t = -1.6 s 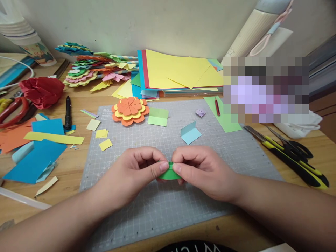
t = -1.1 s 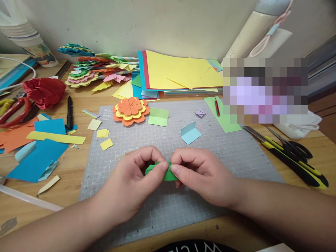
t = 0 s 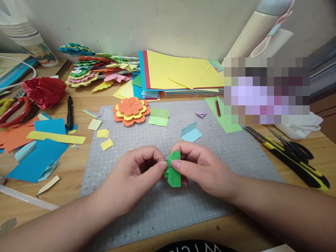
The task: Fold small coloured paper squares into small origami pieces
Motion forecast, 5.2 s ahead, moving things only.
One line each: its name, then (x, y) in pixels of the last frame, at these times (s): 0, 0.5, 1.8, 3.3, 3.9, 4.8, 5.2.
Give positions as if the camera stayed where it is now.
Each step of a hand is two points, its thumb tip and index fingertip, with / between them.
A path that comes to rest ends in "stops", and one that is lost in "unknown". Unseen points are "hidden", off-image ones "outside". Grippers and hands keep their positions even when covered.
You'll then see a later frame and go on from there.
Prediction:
bright green folded origami paper: (174, 169) (176, 167) (181, 164) (178, 171) (176, 170) (178, 161) (178, 161)
left hand: (168, 163)/(165, 175) (172, 164)/(168, 174) (173, 166)/(172, 172) (171, 173)/(166, 185) (170, 176)/(164, 186) (171, 160)/(170, 167) (171, 162)/(170, 172)
right hand: (170, 164)/(176, 169) (167, 172)/(178, 175) (172, 163)/(183, 174) (171, 176)/(181, 185) (170, 179)/(179, 185) (173, 166)/(174, 176) (173, 168)/(173, 177)

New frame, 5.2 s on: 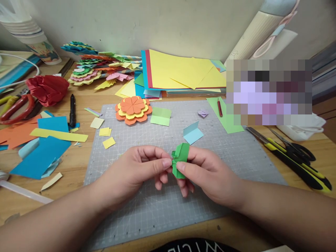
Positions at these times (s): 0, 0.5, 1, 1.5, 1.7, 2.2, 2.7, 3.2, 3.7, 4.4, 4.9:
bright green folded origami paper: (180, 160) (181, 161) (179, 163) (176, 173) (179, 170) (181, 171) (183, 172) (184, 174) (185, 175) (183, 179) (181, 179)
left hand: (174, 161)/(172, 171) (173, 158)/(172, 169) (174, 161)/(174, 184) (188, 176)/(166, 192) (178, 167)/(172, 186) (175, 167)/(170, 170) (174, 164)/(172, 173) (176, 170)/(175, 174) (175, 166)/(173, 173) (176, 173)/(168, 185) (174, 172)/(165, 183)
right hand: (175, 167)/(175, 176) (175, 166)/(179, 178) (174, 167)/(182, 180) (171, 176)/(177, 187) (172, 169)/(182, 186) (173, 170)/(183, 184) (175, 175)/(181, 183) (177, 176)/(185, 184) (178, 179)/(184, 187) (175, 180)/(184, 192) (173, 176)/(186, 191)

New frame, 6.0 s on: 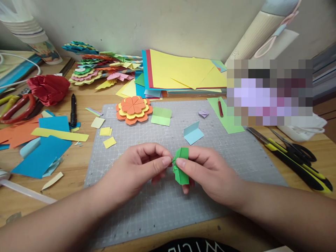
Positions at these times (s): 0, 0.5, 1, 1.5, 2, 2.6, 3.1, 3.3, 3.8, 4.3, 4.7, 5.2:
bright green folded origami paper: (181, 166) (181, 170) (180, 173) (179, 177) (183, 170) (182, 172) (182, 172) (183, 169) (186, 172) (179, 175) stops
left hand: (174, 158)/(172, 165) (175, 164)/(171, 171) (174, 166)/(171, 169) (176, 173)/(168, 173) (177, 165)/(173, 171) (175, 168)/(173, 171) (176, 164)/(171, 169) (174, 163)/(171, 164) (177, 164)/(173, 167) (175, 167)/(172, 170) (176, 168)/(173, 170) (178, 172)/(170, 173)
right hand: (176, 161)/(184, 180) (175, 166)/(184, 183) (175, 170)/(177, 188) (175, 176)/(188, 190) (177, 167)/(186, 186) (177, 168)/(184, 188) (175, 168)/(182, 186) (174, 166)/(185, 183) (177, 167)/(185, 183) (175, 171)/(177, 189) (172, 172)/(182, 192) (171, 173)/(181, 188)

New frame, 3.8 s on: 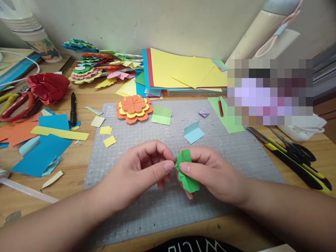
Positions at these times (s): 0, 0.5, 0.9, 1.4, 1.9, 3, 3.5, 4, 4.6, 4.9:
bright green folded origami paper: (186, 171) (179, 173) (179, 174) (179, 175) (183, 177) (179, 182) (181, 169) stops
left hand: (178, 163)/(174, 166) (175, 165)/(173, 169) (176, 167)/(173, 169) (178, 171)/(171, 172) (175, 167)/(170, 177) (168, 182)/(163, 189) (173, 160)/(173, 164) (175, 165)/(174, 170) (174, 158)/(173, 167) (173, 159)/(168, 176)
right hand: (178, 165)/(186, 182) (176, 170)/(177, 188) (173, 171)/(183, 191) (172, 172)/(181, 187) (178, 173)/(189, 189) (176, 182)/(192, 194) (175, 163)/(180, 179) (175, 165)/(181, 183) (175, 161)/(177, 179) (175, 165)/(181, 180)

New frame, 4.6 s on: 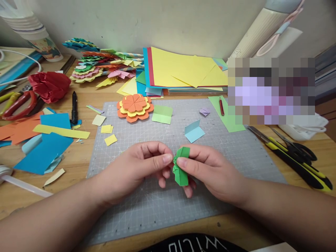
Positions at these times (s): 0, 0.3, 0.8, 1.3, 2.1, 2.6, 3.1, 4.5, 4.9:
bright green folded origami paper: (181, 167) (182, 168) (181, 170) (179, 173) (177, 181) (178, 179) (175, 175) (179, 160) (181, 164)
left hand: (175, 156)/(173, 165) (174, 157)/(169, 174) (175, 159)/(170, 174) (178, 160)/(171, 178) (175, 172)/(166, 184) (173, 169)/(168, 185) (175, 166)/(166, 183) (170, 156)/(168, 160) (169, 162)/(169, 168)
right hand: (175, 159)/(178, 176) (176, 163)/(182, 178) (174, 164)/(182, 180) (174, 167)/(181, 183) (171, 176)/(180, 191) (173, 175)/(180, 191) (170, 175)/(176, 184) (173, 163)/(183, 168) (175, 170)/(185, 171)

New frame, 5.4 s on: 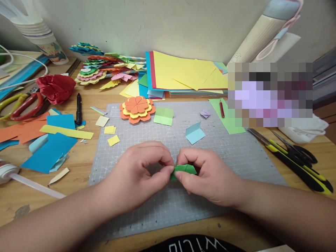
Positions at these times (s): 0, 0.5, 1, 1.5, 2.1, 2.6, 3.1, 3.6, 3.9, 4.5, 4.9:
bright green folded origami paper: (183, 171) (180, 169) (180, 159) (181, 162) (180, 161) (179, 162) (181, 153) (179, 150) (182, 151) (181, 153) (180, 157)
left hand: (171, 166)/(172, 175) (174, 164)/(169, 170) (175, 156)/(171, 160) (176, 159)/(173, 162) (168, 163)/(173, 165) (167, 171)/(179, 170) (178, 159)/(179, 166) (174, 156)/(167, 168) (177, 158)/(171, 163) (176, 157)/(173, 167) (175, 157)/(169, 168)
right hand: (176, 175)/(186, 176) (174, 167)/(182, 177) (176, 156)/(181, 163) (176, 162)/(181, 167) (177, 168)/(182, 171) (175, 154)/(181, 164) (181, 148)/(187, 156) (175, 157)/(181, 161) (175, 156)/(183, 161) (175, 161)/(186, 166) (175, 163)/(186, 166)

